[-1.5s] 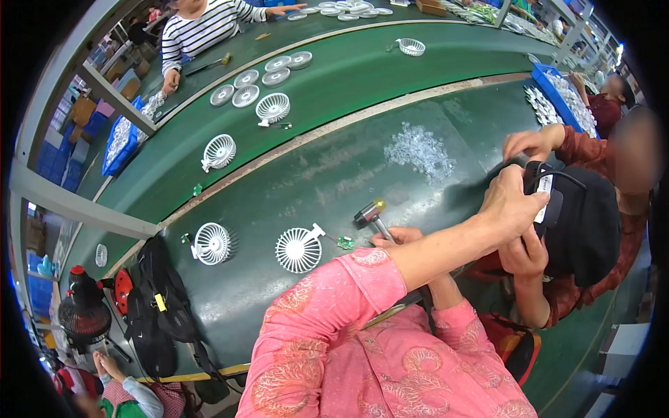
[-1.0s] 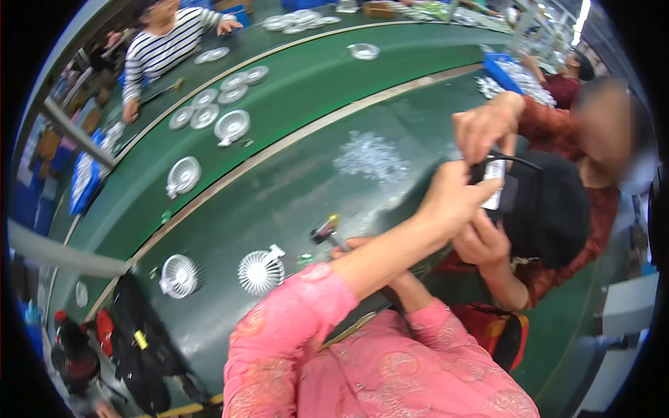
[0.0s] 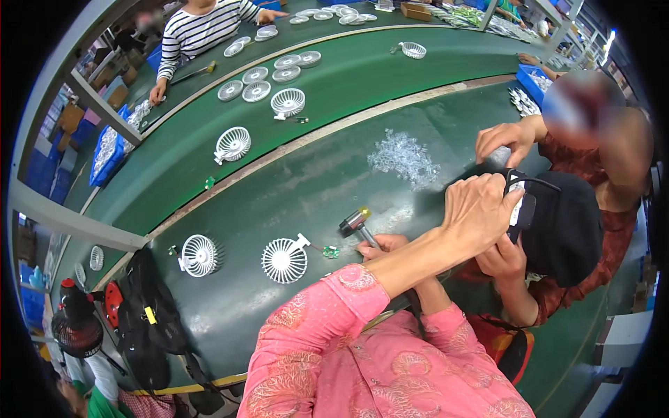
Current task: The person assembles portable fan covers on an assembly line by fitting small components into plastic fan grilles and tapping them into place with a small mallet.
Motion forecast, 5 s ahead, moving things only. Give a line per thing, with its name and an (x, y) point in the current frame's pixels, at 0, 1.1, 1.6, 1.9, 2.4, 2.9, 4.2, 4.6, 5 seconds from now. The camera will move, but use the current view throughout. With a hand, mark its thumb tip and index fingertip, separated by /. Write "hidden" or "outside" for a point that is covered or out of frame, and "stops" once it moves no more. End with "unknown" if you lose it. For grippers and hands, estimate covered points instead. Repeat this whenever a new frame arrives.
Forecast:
small mallet with yellow and black head: (367, 235) (370, 237) (368, 238) (380, 233) (377, 235) (374, 235) (452, 220) (462, 217) (450, 216)
white fan grille with wired circuit board: (232, 143) (232, 143) (232, 143) (232, 143) (232, 143) (232, 143) (232, 143) (232, 143) (331, 116)
left hand: (521, 192)/(495, 197) (106, 285)/(173, 209) (118, 207)/(262, 116) (34, 211)/(64, 173) (132, 31)/(255, 19) (143, 23)/(277, 14) outside (317, 120)/(308, 117) (315, 139)/(312, 143)
right hand: (362, 252)/(360, 251) (359, 248)/(359, 255) (365, 248)/(363, 252) (366, 247)/(365, 253) (371, 245)/(370, 250) (369, 245)/(368, 251) (432, 213)/(423, 228) (442, 208)/(439, 231) (425, 205)/(421, 225)

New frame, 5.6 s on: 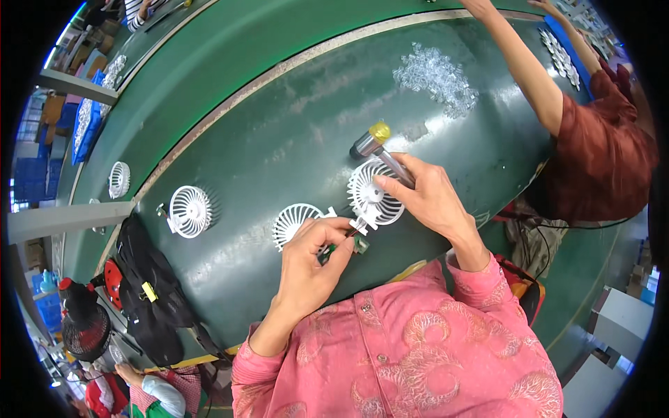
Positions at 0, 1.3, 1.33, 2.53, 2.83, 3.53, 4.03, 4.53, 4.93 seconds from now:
small mallet with yellow and black head: (393, 165) (394, 201) (386, 205) (386, 156) stops
white fan grille with wired circuit board: (375, 192) (317, 180) (314, 181) (296, 190) (305, 182) stops
left hand: (351, 245)/(346, 247) (325, 210)/(334, 197) (325, 211)/(329, 197) (288, 237)/(281, 230) (317, 226)/(308, 198) (308, 200)/(303, 185) (302, 191)/(296, 183) (310, 212)/(304, 192) (307, 205)/(304, 187)
right hand: (384, 181)/(390, 162) (371, 208)/(370, 199) (363, 219)/(365, 211) (425, 96)/(430, 64) (363, 196)/(362, 193) (334, 219)/(331, 207) (340, 226)/(323, 199) (331, 229)/(330, 215) (336, 224)/(325, 204)

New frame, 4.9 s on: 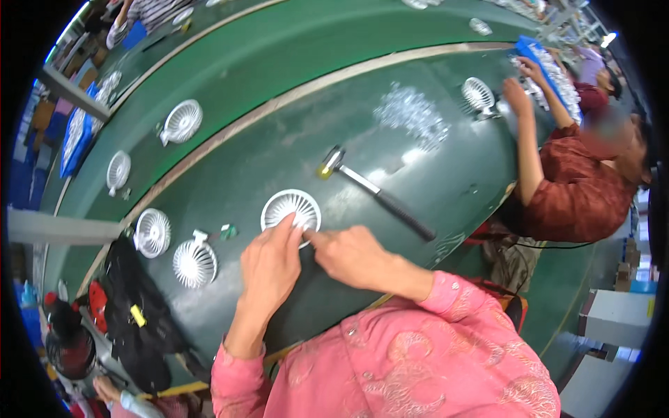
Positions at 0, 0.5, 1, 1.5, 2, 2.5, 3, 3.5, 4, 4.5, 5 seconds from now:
white fan grille with wired circuit board: (291, 216) (291, 218) (290, 217) (289, 218) (292, 217) (290, 217) (299, 215) (316, 243) (324, 245) (315, 240) (310, 237)
white fan grille with wired circuit board: (183, 121) (183, 121) (183, 121) (183, 121) (183, 121) (183, 121) (183, 121) (269, 64) (220, 153) (203, 189) (203, 189)
left hand: (296, 235)/(292, 218) (301, 240)/(299, 221) (304, 243)/(300, 225) (312, 249)/(306, 230) (317, 251)/(314, 228) (317, 247)/(310, 229) (320, 248)/(313, 228) (274, 108)/(275, 81) (238, 168)/(231, 173) (329, 269)/(326, 247) (326, 264)/(324, 243)
right hand: (322, 252)/(311, 234) (331, 252)/(329, 243) (337, 246)/(335, 243) (336, 248)/(336, 246) (337, 252)/(333, 247) (339, 244)/(340, 240) (340, 250)/(338, 235) (336, 235)/(344, 231) (336, 216)/(345, 220) (334, 214)/(344, 207) (372, 188)/(374, 179)

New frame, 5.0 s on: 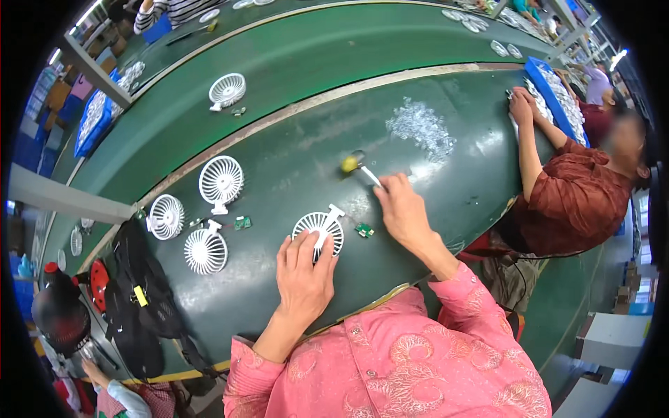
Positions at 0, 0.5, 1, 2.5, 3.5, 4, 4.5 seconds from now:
small mallet with yellow and black head: (379, 185) (371, 226) (432, 146) (367, 216) (355, 219) (432, 104) (406, 150)
white fan grille with wired circuit board: (318, 235) (319, 239) (315, 235) (336, 253) (346, 254) (334, 249) (306, 245)
left hand: (331, 261)/(331, 240) (328, 267)/(328, 249) (317, 271)/(313, 251) (346, 280)/(323, 233) (332, 277)/(310, 230) (325, 281)/(297, 232) (319, 276)/(294, 232)
right hand: (379, 193)/(382, 186) (376, 232)/(376, 229) (424, 149)/(428, 150) (357, 220)/(350, 234) (339, 238)/(337, 235) (420, 48)/(411, 79) (403, 164)/(398, 161)

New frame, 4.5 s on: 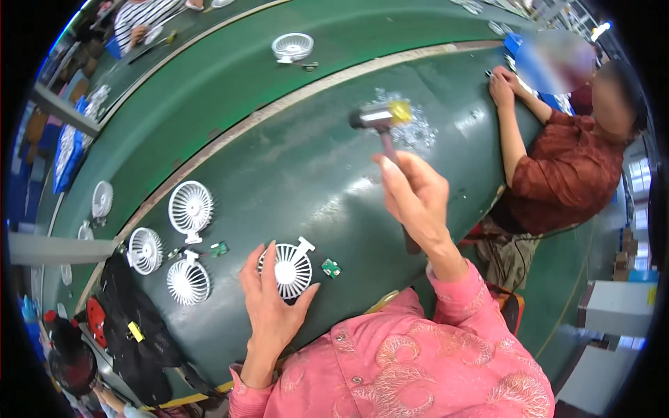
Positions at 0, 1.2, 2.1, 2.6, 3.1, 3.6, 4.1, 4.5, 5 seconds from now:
small mallet with yellow and black head: (390, 152) (430, 233) (353, 193) (332, 200) (328, 228) (336, 246) (334, 245) (349, 236) (357, 237)
white fan grille with wired circuit board: (285, 270) (477, 102) stops
white fan grille with wired circuit board: (190, 207) (190, 207) (318, 224) (300, 229) (283, 224) (268, 219) (263, 217) (270, 218) (277, 222)
left hand: (308, 288)/(276, 247) (211, 228)/(198, 219) (294, 280)/(287, 250) (303, 258)/(330, 251) (294, 255)/(313, 249) (284, 246)/(293, 234) (273, 242)/(291, 232) (283, 243)/(295, 235) (296, 247)/(299, 238)
right hand: (388, 167)/(383, 163) (398, 217)/(401, 235) (335, 208)/(327, 205) (316, 215)/(316, 206) (318, 246)/(318, 243) (339, 270)/(343, 252) (328, 272)/(339, 260) (338, 261)/(342, 259) (346, 264)/(342, 258)

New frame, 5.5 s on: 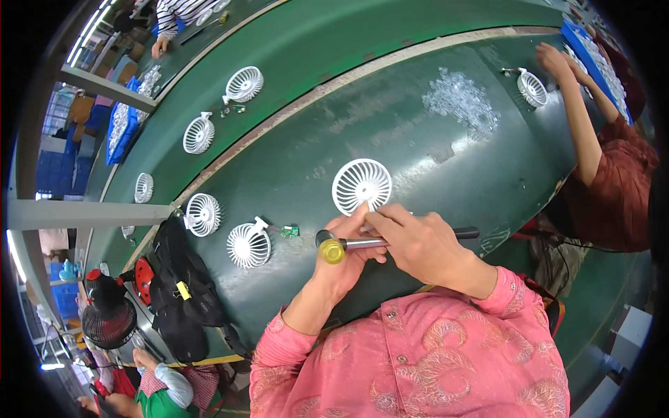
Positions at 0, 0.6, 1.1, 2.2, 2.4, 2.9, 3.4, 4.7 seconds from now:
small mallet with yellow and black head: (374, 242) (417, 149) (409, 162) (478, 135) (474, 133) (470, 130) (415, 185) (409, 220)
white fan grille with wired circuit board: (362, 188) (371, 203) (383, 208) (349, 234) (347, 234) (350, 233) (370, 249) (362, 248)
white fan grille with wired circuit board: (199, 134) (207, 124) (241, 209) stops
left hand: (357, 205)/(374, 215) (237, 141)/(226, 135) (296, 220)/(284, 207) (344, 264)/(350, 245) (343, 266)/(345, 247) (375, 247)/(342, 210) (383, 268)/(365, 225) (378, 264)/(352, 218)
right hand: (387, 240)/(374, 220) (395, 179)/(398, 181) (398, 180)/(411, 185) (467, 143)/(470, 141) (470, 141)/(474, 136) (465, 140)/(473, 142) (402, 193)/(401, 209) (390, 232)/(396, 234)

